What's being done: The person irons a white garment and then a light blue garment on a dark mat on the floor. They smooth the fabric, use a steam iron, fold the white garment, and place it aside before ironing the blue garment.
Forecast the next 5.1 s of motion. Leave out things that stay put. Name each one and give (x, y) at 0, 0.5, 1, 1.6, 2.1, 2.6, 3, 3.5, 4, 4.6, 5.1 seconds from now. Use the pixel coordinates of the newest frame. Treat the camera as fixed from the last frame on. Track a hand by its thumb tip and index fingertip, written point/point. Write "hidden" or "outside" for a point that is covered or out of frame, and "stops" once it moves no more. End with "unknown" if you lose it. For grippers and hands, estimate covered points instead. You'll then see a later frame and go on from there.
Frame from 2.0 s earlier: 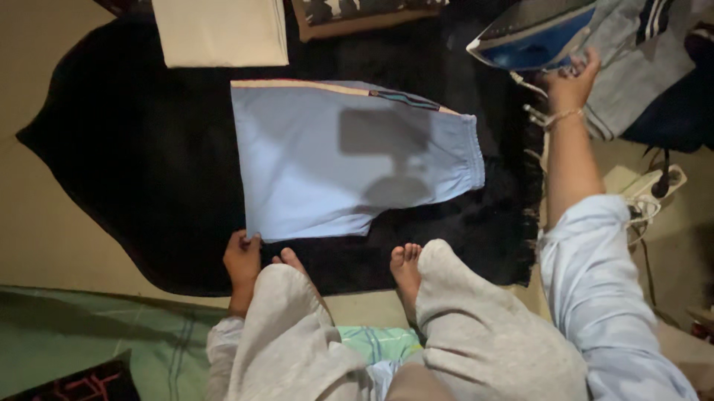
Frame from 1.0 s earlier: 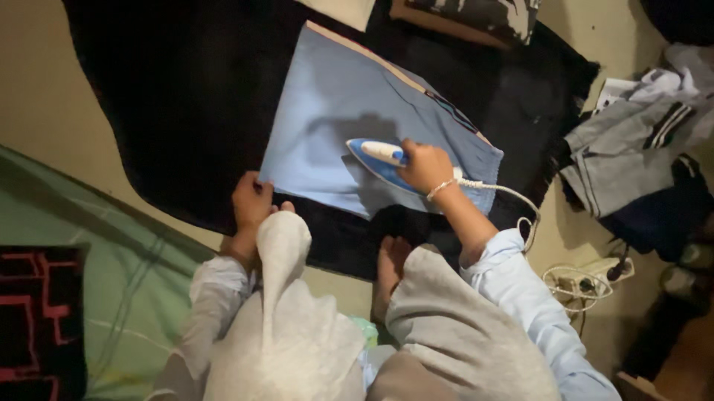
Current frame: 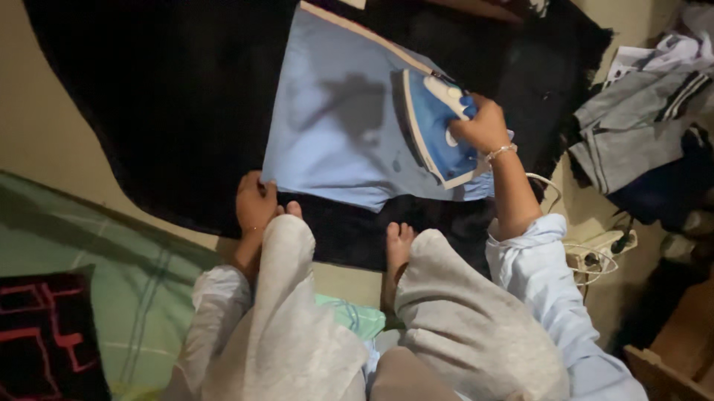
blue and white steam iron: (444, 127) (425, 141) (423, 156) (424, 144) (419, 145) (423, 143) (425, 140) (426, 140) (419, 131) (400, 114) (422, 109)
left hand: (271, 181)/(265, 178) (274, 179)/(261, 166) (278, 183)/(264, 166) (274, 181)/(261, 164) (269, 178)/(257, 161) (269, 176)/(258, 159) (269, 174)/(257, 157) (271, 173)/(258, 155) (306, 200)/(318, 172) stops
right hand: (451, 124)/(459, 101) (429, 141)/(434, 124) (425, 159)/(427, 142) (428, 158)/(434, 128) (421, 155)/(431, 117) (425, 153)/(438, 120) (428, 152)/(439, 122) (427, 152)/(438, 122) (422, 137)/(431, 121) (407, 116)/(410, 107) (428, 115)/(434, 91)

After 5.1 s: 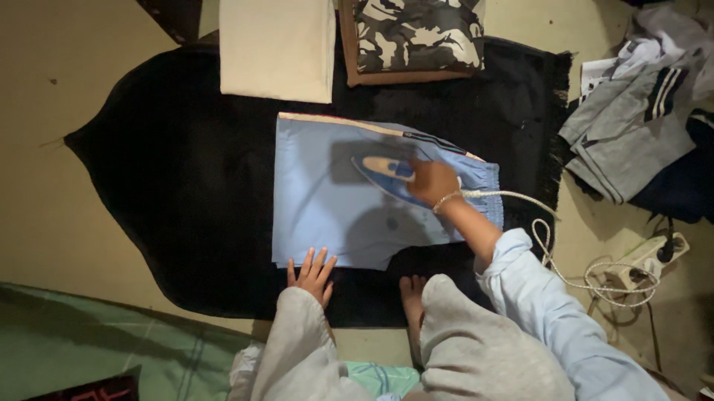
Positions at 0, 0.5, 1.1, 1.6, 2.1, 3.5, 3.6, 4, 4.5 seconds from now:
blue and white steam iron: (404, 178) (395, 209) (405, 190) (416, 182) (414, 183) (413, 182) (414, 179) (414, 193) (411, 190)
right hand: (411, 182)/(410, 161) (404, 213)/(400, 203) (411, 194)/(413, 177) (420, 183)/(425, 166) (420, 187)/(421, 168) (417, 180)/(416, 169) (419, 177)/(417, 164) (421, 195)/(418, 181) (420, 191)/(417, 176)

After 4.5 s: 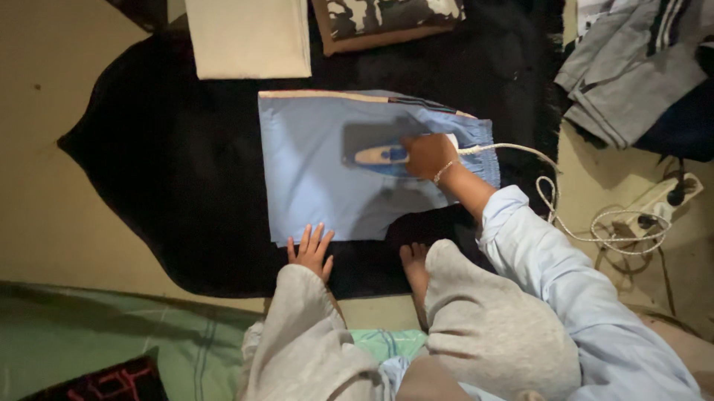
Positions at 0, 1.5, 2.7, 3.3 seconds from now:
blue and white steam iron: (402, 157) (399, 154) (400, 165) (337, 176)
left hand: (331, 259)/(331, 232) (331, 262)/(332, 234) (330, 276)/(329, 247) (330, 280)/(330, 251)
right hand: (411, 157)/(407, 142) (403, 157)/(403, 140) (405, 171)/(409, 156) (346, 180)/(344, 171)

